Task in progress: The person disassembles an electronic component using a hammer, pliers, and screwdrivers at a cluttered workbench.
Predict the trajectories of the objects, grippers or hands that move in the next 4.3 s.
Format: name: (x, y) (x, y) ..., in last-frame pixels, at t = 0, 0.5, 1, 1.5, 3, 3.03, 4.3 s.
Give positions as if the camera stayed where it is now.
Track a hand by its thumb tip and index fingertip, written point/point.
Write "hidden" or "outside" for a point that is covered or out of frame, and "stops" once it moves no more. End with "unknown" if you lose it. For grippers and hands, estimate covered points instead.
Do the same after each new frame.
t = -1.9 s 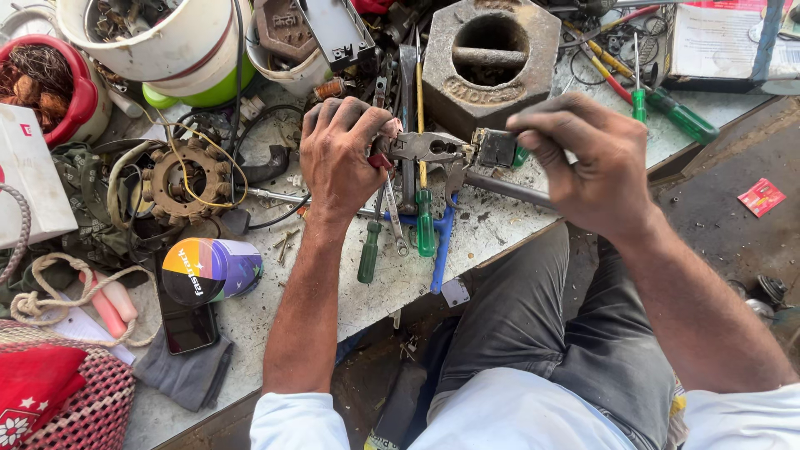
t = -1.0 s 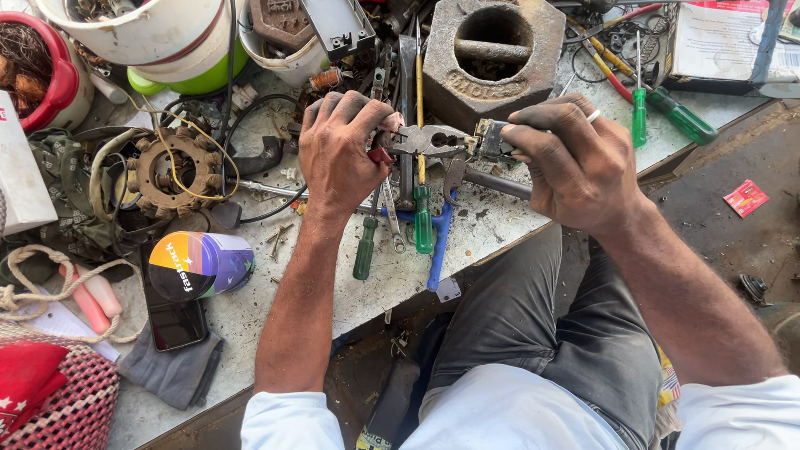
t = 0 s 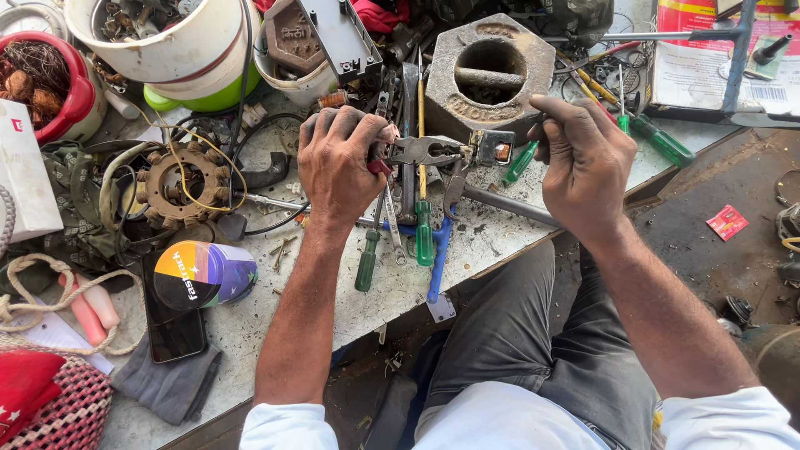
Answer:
red-handled combination pliers: (400, 150) (396, 138) (381, 126) (386, 126) (383, 126) (383, 127) (371, 122)
small black relay with copper coil: (492, 148) (480, 123) (454, 95) (459, 96) (460, 91) (459, 92) (444, 81)
metal-handled claw hammer: (508, 205) (508, 205) (509, 205) (557, 147) (554, 118) (570, 110) (544, 105)
left hand: (379, 146)/(386, 133) (374, 142)/(375, 124) (367, 130)/(355, 120) (366, 131)/(357, 122) (369, 122)/(348, 119) (369, 122)/(348, 121) (354, 143)/(347, 114)
right hand: (549, 116)/(536, 102) (571, 136)/(560, 126) (525, 233)/(546, 205) (585, 174)/(584, 147) (579, 153)/(572, 112) (593, 149)/(586, 108) (560, 141)/(561, 106)

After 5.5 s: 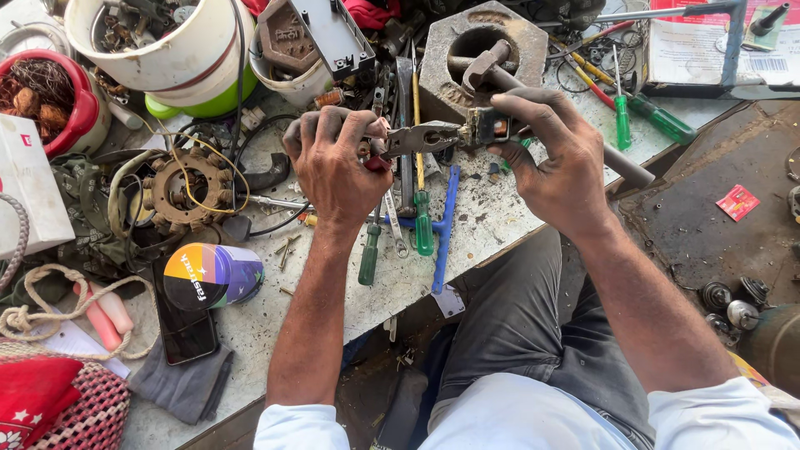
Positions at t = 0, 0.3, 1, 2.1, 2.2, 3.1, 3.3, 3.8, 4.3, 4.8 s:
red-handled combination pliers: (400, 140) (398, 144) (403, 153) (406, 148) (408, 149) (420, 151) (420, 151) (422, 152) (437, 158) (434, 156)
small black relay with copper coil: (489, 127) (488, 140) (493, 150) (513, 150) (515, 150) (518, 148) (518, 149) (518, 156) (526, 156) (522, 147)
left hand: (376, 152)/(376, 126) (375, 140)/(375, 124) (379, 164)/(389, 110) (382, 158)/(377, 155) (393, 154)/(383, 159) (403, 163)/(403, 147) (404, 164)/(404, 145) (412, 160)/(403, 150) (421, 169)/(421, 154) (417, 172)/(419, 161)
right hand: (487, 148)/(495, 102) (484, 164)/(498, 123) (494, 168)/(510, 137) (500, 174)/(537, 147) (502, 174)/(537, 147) (515, 168)/(539, 134) (517, 169)/(537, 135) (511, 174)/(536, 143) (525, 169)/(542, 138) (527, 162)/(538, 129)

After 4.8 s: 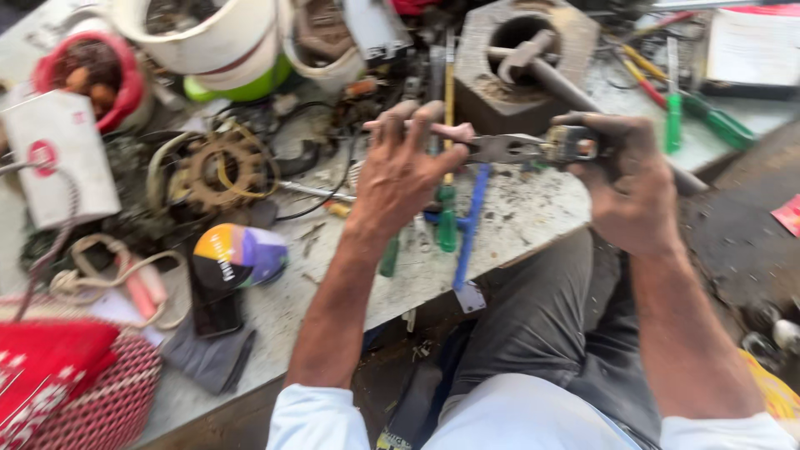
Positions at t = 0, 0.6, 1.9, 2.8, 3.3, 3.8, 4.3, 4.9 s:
red-handled combination pliers: (475, 148) (460, 141) (419, 93) (427, 94) (431, 94) (437, 97) stops
small black relay with copper coil: (571, 144) (559, 134) (482, 50) (491, 50) (500, 49) (508, 51) stops
metal-handled claw hammer: (585, 104) (585, 104) hidden (609, 73) (673, 44) (742, 33) outside outside
left hand: (456, 164)/(459, 152) (446, 132)/(429, 113) (410, 123)/(384, 104) (423, 123)/(385, 99) (434, 125)/(399, 103) (433, 121)/(400, 105) (435, 122)/(399, 103) (441, 123)/(404, 102)
right hand: (575, 160)/(591, 126) (562, 145)/(572, 115) (737, 25)/(711, 56) (669, 89)/(690, 57) (726, 78)/(739, 54) (728, 83)/(733, 73) (693, 118)/(677, 91) (732, 108)/(734, 78)

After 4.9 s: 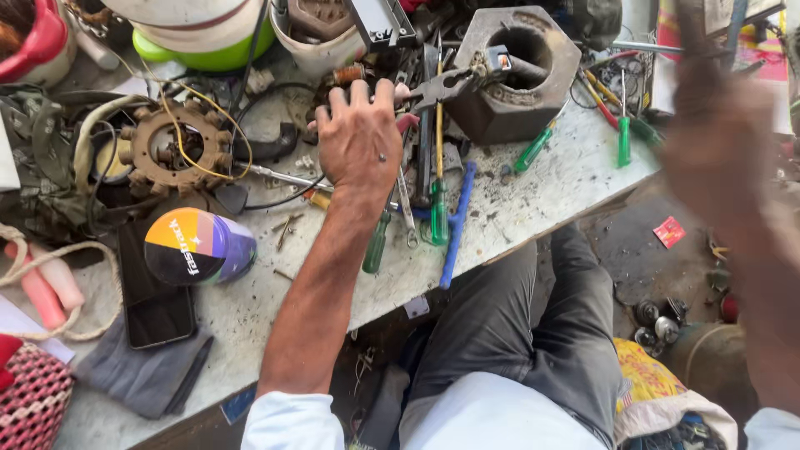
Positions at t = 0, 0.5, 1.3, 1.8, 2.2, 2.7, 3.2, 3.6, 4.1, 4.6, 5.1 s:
red-handled combination pliers: (419, 96) (417, 100) (415, 102) (412, 99) (416, 97) (419, 95) (413, 93) (403, 97) (398, 106) (375, 67) (394, 86)
small black relay with copper coil: (492, 63) (488, 67) (484, 68) (482, 68) (488, 67) (489, 65) (500, 70) (508, 74) (508, 74) (493, 76) (499, 85)
metal-handled claw hammer: (695, 63) hidden hidden hidden hidden hidden (577, 93) (670, 96) (570, 86) (572, 93) (572, 93)
left hand: (418, 124)/(382, 98) (411, 123)/(374, 100) (413, 122)/(377, 96) (410, 126)/(371, 103) (394, 117)/(370, 100) (416, 122)/(374, 100) (407, 102)/(370, 100) (386, 120)/(360, 98) (388, 120)/(373, 117) (386, 110)/(363, 70) (383, 118)/(379, 76)
right hand: (648, 137)/(650, 114) (659, 129)/(659, 94) (632, 133)/(630, 83) (631, 127)/(623, 65) (659, 127)/(654, 108) (605, 128)/(604, 109) (605, 133)/(600, 111) (655, 129)/(683, 80) (561, 127)/(568, 87) (482, 102)/(497, 75) (476, 110)/(511, 43)

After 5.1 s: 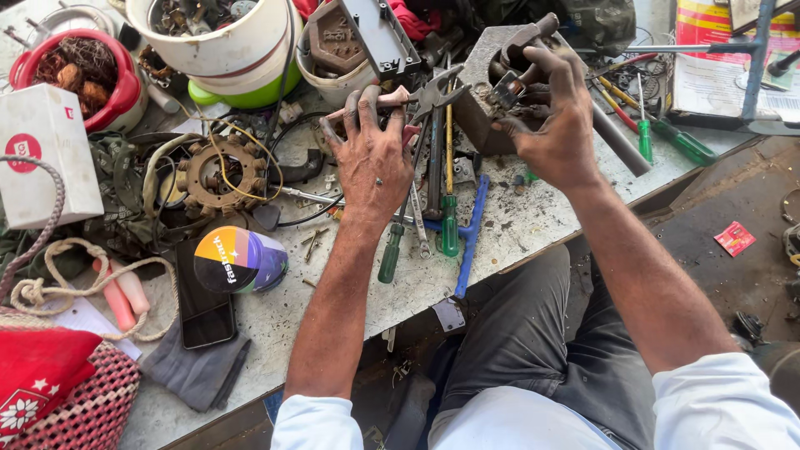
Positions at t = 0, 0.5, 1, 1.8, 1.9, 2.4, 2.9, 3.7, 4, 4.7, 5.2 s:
red-handled combination pliers: (418, 103) (427, 112) (425, 104) (439, 119) (439, 122) (439, 117) (405, 106) (427, 121) (425, 118) (410, 112) (397, 99)
small black relay with copper coil: (505, 95) (504, 108) (506, 123) (471, 140) (473, 143) (478, 141) (451, 134) (476, 139) (474, 135) (463, 130) (444, 118)
left hand: (408, 132)/(402, 95) (412, 141)/(411, 107) (436, 145)/(424, 119) (472, 171)/(460, 128) (470, 173)/(459, 132) (468, 169)/(458, 131) (428, 162)/(433, 123) (466, 177)/(455, 137) (466, 168)/(454, 133) (442, 155)/(443, 139) (419, 140)/(427, 140)
right hand: (497, 118)/(523, 53) (477, 137)/(492, 90) (486, 143)/(502, 115) (485, 160)/(492, 146) (492, 151)/(495, 143) (490, 157)/(499, 149) (486, 162)/(485, 136) (471, 161)/(471, 144) (468, 158)/(478, 147) (454, 161)/(463, 156) (463, 163)/(476, 156)

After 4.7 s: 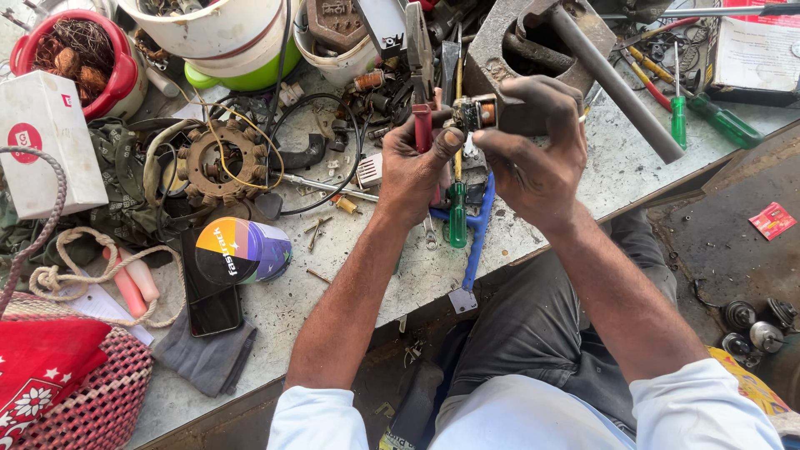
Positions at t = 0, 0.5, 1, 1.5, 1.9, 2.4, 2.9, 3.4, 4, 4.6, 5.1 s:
red-handled combination pliers: (421, 90) (407, 76) (429, 81) (427, 88) (454, 106) (447, 101) (437, 89) (427, 83) (449, 97) (445, 211) (466, 242)
small black relay with copper coil: (475, 112) (456, 98) (472, 122) (479, 131) (484, 145) (482, 142) (488, 129) (522, 150) (535, 195) (554, 192) (534, 202)
left hand: (455, 138)/(457, 119) (430, 121)/(440, 120) (458, 147)/(468, 104) (477, 159)/(468, 104) (488, 182)/(487, 123) (482, 169)/(474, 118) (473, 148)/(465, 125) (439, 139)/(456, 97) (428, 142)/(440, 111) (432, 250)/(436, 224) (447, 283)/(448, 243)
right hand: (468, 145)/(477, 139) (477, 146)/(492, 138) (485, 137)/(490, 115) (498, 144)/(497, 117) (510, 146)/(504, 133) (512, 139)/(501, 125) (491, 150)/(501, 111) (529, 163)/(537, 137) (541, 208)/(545, 175) (551, 215)/(555, 183) (527, 226)/(530, 184)

